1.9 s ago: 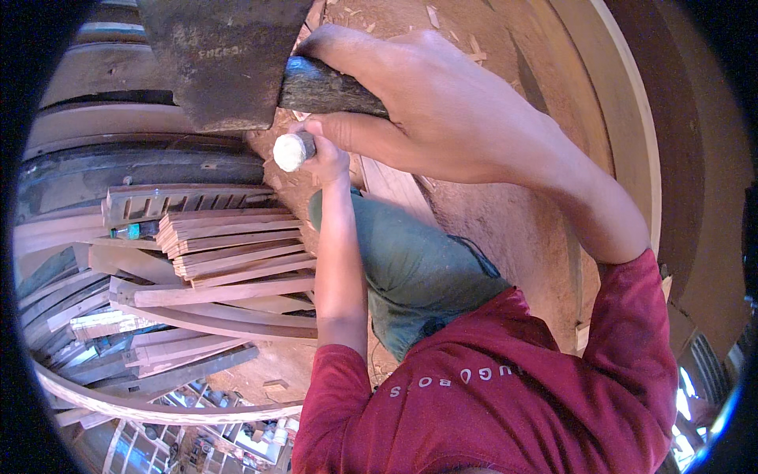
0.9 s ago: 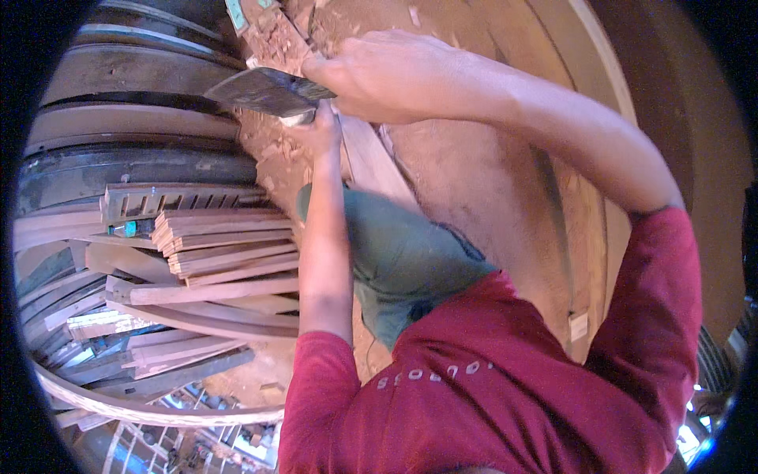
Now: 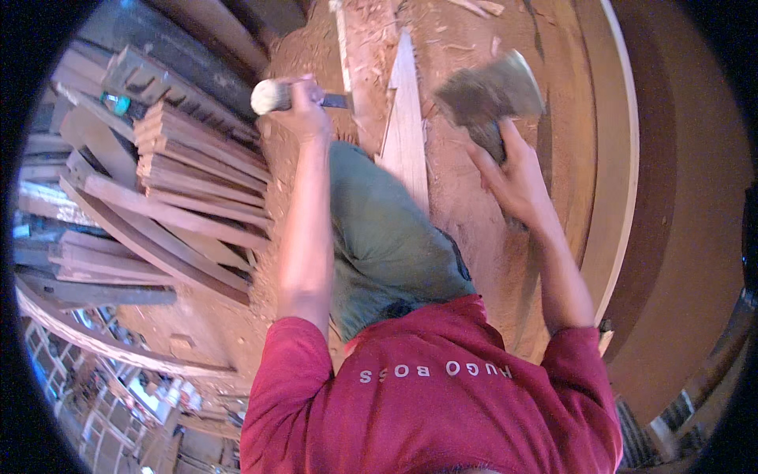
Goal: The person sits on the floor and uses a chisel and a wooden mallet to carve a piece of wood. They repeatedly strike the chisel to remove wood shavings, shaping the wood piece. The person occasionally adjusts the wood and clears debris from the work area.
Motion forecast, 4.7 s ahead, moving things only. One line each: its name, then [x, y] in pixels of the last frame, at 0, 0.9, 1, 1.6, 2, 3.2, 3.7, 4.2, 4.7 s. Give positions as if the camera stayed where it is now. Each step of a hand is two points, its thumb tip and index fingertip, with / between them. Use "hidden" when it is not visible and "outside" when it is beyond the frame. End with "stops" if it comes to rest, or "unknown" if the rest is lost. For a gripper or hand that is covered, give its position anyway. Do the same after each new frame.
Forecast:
wooden-handled chisel: [296, 97] [423, 171] [418, 163] [416, 152] [387, 127] [410, 145] [416, 140] [414, 132] [403, 133]
short-handled axe: [488, 116] [489, 159] [488, 156] [540, 208] [522, 170] [531, 175] [520, 166] [494, 151] [510, 148]
left hand: [318, 79]/[308, 71] [450, 177]/[429, 160] [443, 173]/[423, 155] [438, 162]/[421, 145] [427, 135]/[407, 123] [433, 150]/[415, 138] [439, 145]/[417, 132] [436, 136]/[417, 125] [428, 137]/[412, 121]
right hand: [473, 145]/[482, 129] [476, 179]/[477, 172] [474, 178]/[480, 172] [459, 195]/[473, 183] [489, 190]/[503, 179] [467, 185]/[481, 177] [482, 185]/[499, 179] [467, 174]/[481, 162] [462, 173]/[475, 161]

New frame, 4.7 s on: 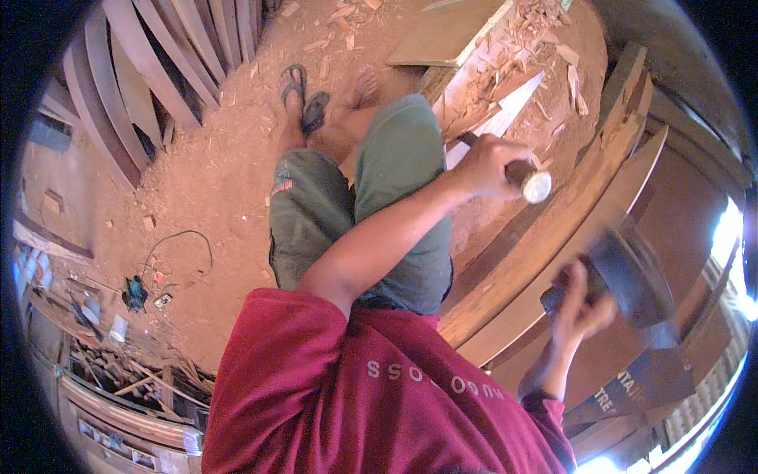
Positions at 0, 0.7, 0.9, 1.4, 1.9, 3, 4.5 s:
wooden-handled chisel: [509, 167] [525, 182] [525, 172] [525, 170] [520, 162] [509, 195] [494, 178]
short-handled axe: [610, 282] [599, 276] [596, 267] [641, 314] [600, 294] [582, 247] [551, 290]
left hand: [526, 190]/[529, 170] [540, 209]/[539, 188] [534, 195]/[537, 173] [535, 190]/[535, 168] [531, 183]/[529, 163] [523, 221]/[527, 196] [508, 208]/[509, 186]
right hand: [569, 264]/[572, 257] [569, 263]/[576, 263] [566, 258]/[573, 257] [598, 272]/[598, 266] [553, 236]/[568, 226] [552, 242]/[554, 245] [522, 277]/[530, 274]

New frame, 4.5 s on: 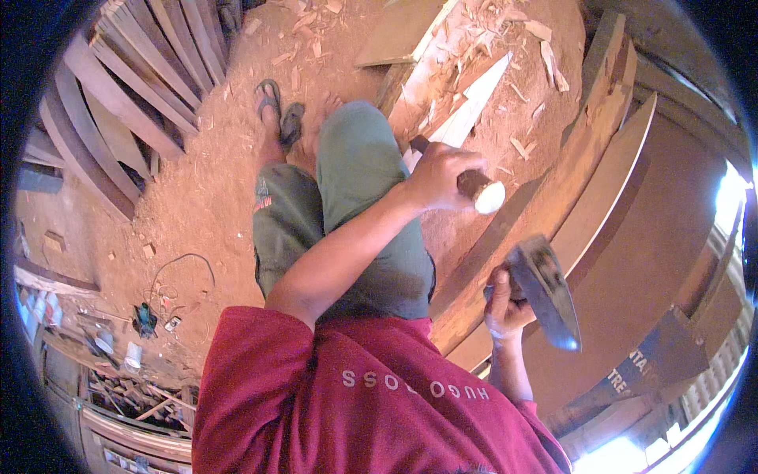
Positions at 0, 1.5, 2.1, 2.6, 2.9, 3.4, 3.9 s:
wooden-handled chisel: [462, 175] [451, 135] [416, 134] [426, 150] [424, 142] [421, 133] [422, 154]
short-handled axe: [535, 288] [555, 277] [458, 240] [492, 232] [507, 223] [521, 211] [577, 175]
left hand: [481, 204]/[479, 182] [464, 138]/[454, 113] [443, 128]/[429, 128] [447, 149]/[440, 149] [446, 142]/[441, 140] [443, 139]/[435, 138] [439, 154]/[431, 151]
right hand: [502, 276]/[511, 272] [521, 257]/[527, 251] [441, 250]/[444, 244] [474, 241]/[477, 239] [488, 236]/[489, 228] [502, 224]/[507, 221] [562, 217]/[567, 185]

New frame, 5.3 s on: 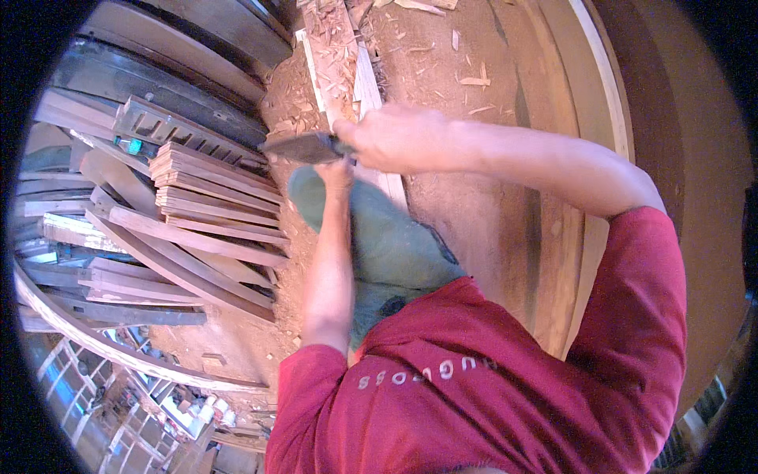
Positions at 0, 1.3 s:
wooden-handled chisel: [332, 164] [371, 153]
short-handled axe: [317, 148] [428, 115]
left hand: [348, 146]/[327, 128] [391, 161]/[369, 144]
right hand: [339, 164]/[339, 134] [414, 145]/[430, 140]

